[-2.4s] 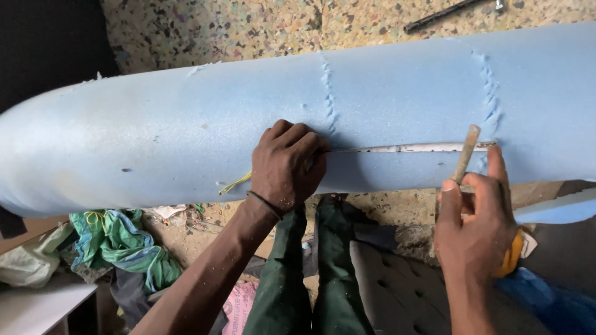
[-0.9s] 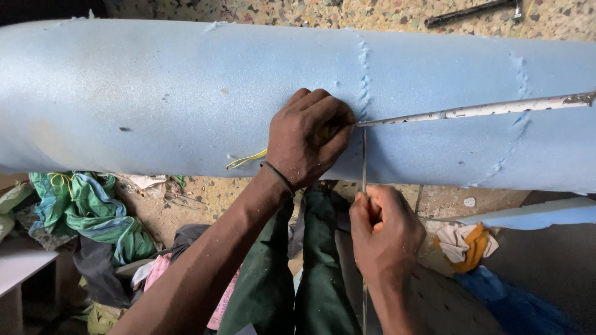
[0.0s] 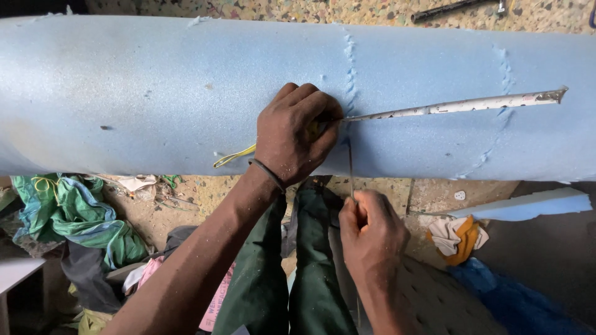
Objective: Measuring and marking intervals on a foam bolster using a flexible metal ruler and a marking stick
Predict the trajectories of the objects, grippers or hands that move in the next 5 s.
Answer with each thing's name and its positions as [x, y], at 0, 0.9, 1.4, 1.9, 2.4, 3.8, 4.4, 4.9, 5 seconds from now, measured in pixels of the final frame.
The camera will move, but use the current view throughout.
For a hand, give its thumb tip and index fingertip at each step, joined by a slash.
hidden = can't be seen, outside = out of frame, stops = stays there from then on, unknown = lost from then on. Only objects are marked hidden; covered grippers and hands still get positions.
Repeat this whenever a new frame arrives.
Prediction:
yellow tape measure with extended white blade: [433, 109] [413, 184] [409, 173] [408, 169] [404, 166] [431, 129] [433, 133] stops
thin flat metal marking blade: [354, 223] [342, 239] [343, 244] [341, 248] [340, 233] [345, 215] stops
left hand: [332, 127]/[334, 120] [339, 170]/[339, 171] [336, 166]/[339, 171] [337, 163]/[336, 166] [330, 163]/[334, 164] [337, 155]/[331, 154] stops
right hand: [353, 203]/[353, 201] [340, 250]/[343, 236] [337, 251]/[342, 237] [337, 232]/[338, 229] [337, 220]/[339, 221] [350, 207]/[345, 210] [342, 203]/[342, 208] [340, 215]/[341, 216] [341, 206]/[342, 209]

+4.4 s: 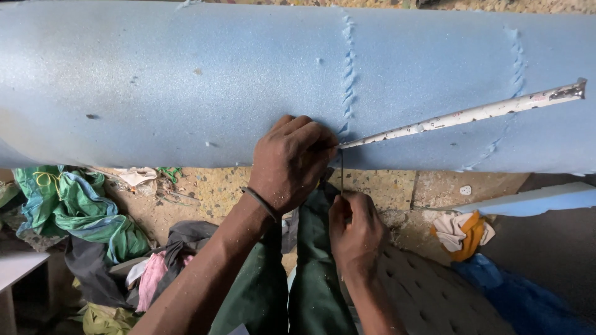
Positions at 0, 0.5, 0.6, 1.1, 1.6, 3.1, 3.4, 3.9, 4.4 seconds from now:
yellow tape measure with extended white blade: [438, 123] [437, 126] [438, 126] [432, 133] [434, 135] [328, 108] [255, 146] [251, 129] [272, 149]
thin flat metal marking blade: [341, 209] [341, 214] [341, 209] [341, 210] [341, 210] [465, 253] [477, 284] [496, 237] [468, 253]
left hand: [334, 148]/[328, 148] [334, 148]/[330, 148] [334, 147]/[331, 148] [332, 148]/[329, 149] [333, 149]/[331, 149] [298, 205]/[288, 199] [241, 252]/[232, 244] [225, 250]/[216, 244] [174, 241]/[179, 233]
right hand: [341, 198]/[341, 203] [340, 210]/[341, 211] [341, 201]/[341, 205] [339, 206]/[342, 207] [339, 209]/[341, 210] [460, 258]/[465, 265] [484, 297]/[477, 293] [504, 258]/[493, 240] [481, 272]/[470, 254]

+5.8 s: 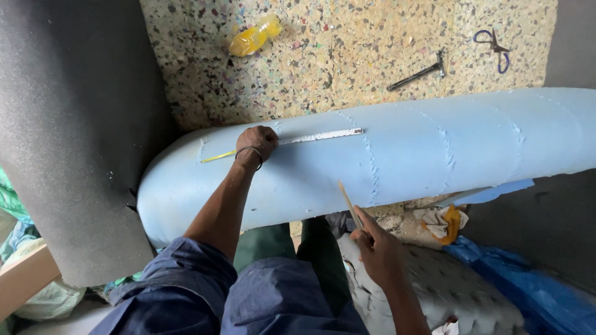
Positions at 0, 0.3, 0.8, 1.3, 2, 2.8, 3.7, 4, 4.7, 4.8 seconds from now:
yellow tape measure with extended white blade: [315, 138] [316, 139] [318, 139] [317, 138] [318, 136] [303, 101] [320, 152] [320, 161] stops
thin flat metal marking blade: [357, 219] [347, 212] [318, 141] [326, 172] [312, 171] [311, 153] [339, 224] [343, 233] [319, 222] [318, 222]
left hand: [271, 141]/[276, 143] [276, 143]/[277, 142] [279, 144]/[279, 144] [275, 142]/[276, 143] [275, 141]/[277, 142] [269, 131]/[269, 132] [275, 162]/[276, 160] [277, 169]/[277, 169] stops
right hand: [360, 231]/[357, 206] [345, 205]/[342, 178] [318, 159]/[302, 155] [301, 154]/[299, 142] [293, 155]/[289, 146] [293, 142]/[288, 137] [315, 203]/[307, 191] [321, 212]/[313, 198] [298, 198]/[295, 183] [298, 198]/[294, 183]

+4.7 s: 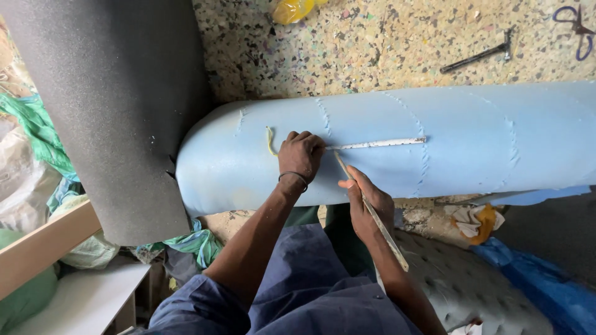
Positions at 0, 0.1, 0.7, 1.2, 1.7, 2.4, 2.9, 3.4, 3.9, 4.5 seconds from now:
yellow tape measure with extended white blade: [371, 144] [369, 144] [363, 111] [362, 105] [363, 107] [374, 159] [375, 169] stops
thin flat metal marking blade: [371, 210] [369, 211] [364, 212] [366, 217] [361, 198] [390, 266] [393, 299] [381, 275] [376, 241] [361, 267]
left hand: [321, 148]/[321, 149] [319, 148]/[321, 149] [318, 138]/[316, 139] [319, 136]/[315, 137] [319, 136]/[316, 137] [324, 159]/[325, 160] [329, 173]/[327, 173] [330, 168]/[329, 169] stops
right hand: [350, 182]/[346, 166] [349, 182]/[344, 165] [347, 184]/[341, 165] [348, 188]/[342, 168] [345, 171]/[340, 155] [368, 239]/[357, 227] [383, 286]/[376, 252] [388, 280]/[377, 240] [362, 252]/[352, 241] [366, 261]/[355, 227]

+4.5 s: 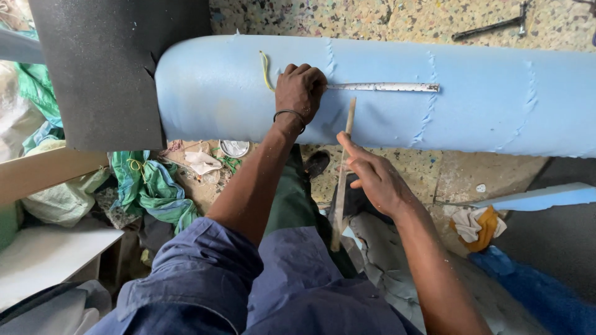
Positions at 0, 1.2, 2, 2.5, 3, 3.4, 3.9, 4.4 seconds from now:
yellow tape measure with extended white blade: [375, 87] [376, 86] [373, 39] [379, 75] [369, 113] stops
thin flat metal marking blade: [343, 174] [340, 136] [337, 123] [338, 176] [349, 198] [350, 198] [339, 165] [332, 158]
left hand: [318, 85]/[319, 86] [323, 84]/[323, 85] [318, 69]/[314, 75] [319, 85]/[317, 83] [322, 111]/[320, 110] [319, 111]/[317, 111] [323, 108]/[320, 108] [322, 106]/[318, 108]
right hand: [349, 159]/[340, 129] [336, 145]/[337, 114] [335, 129]/[335, 98] [335, 187]/[332, 157] [348, 208]/[343, 178] [347, 213]/[345, 185] [339, 174]/[338, 145] [333, 169]/[331, 141]

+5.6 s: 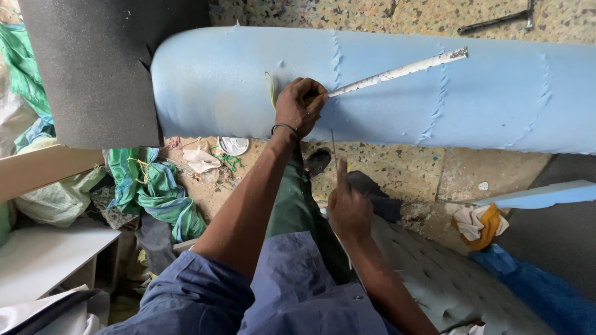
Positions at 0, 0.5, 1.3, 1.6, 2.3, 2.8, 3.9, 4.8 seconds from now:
thin flat metal marking blade: [338, 184] [336, 188] [336, 173] [334, 188] [330, 184] [329, 182] [327, 185] [327, 177]
right hand: [339, 187]/[341, 159] [334, 188]/[338, 172] [333, 176]/[338, 160] [331, 194]/[335, 181] [328, 187]/[330, 175] [327, 187]/[332, 172] [324, 191]/[326, 185] [325, 182]/[329, 180]

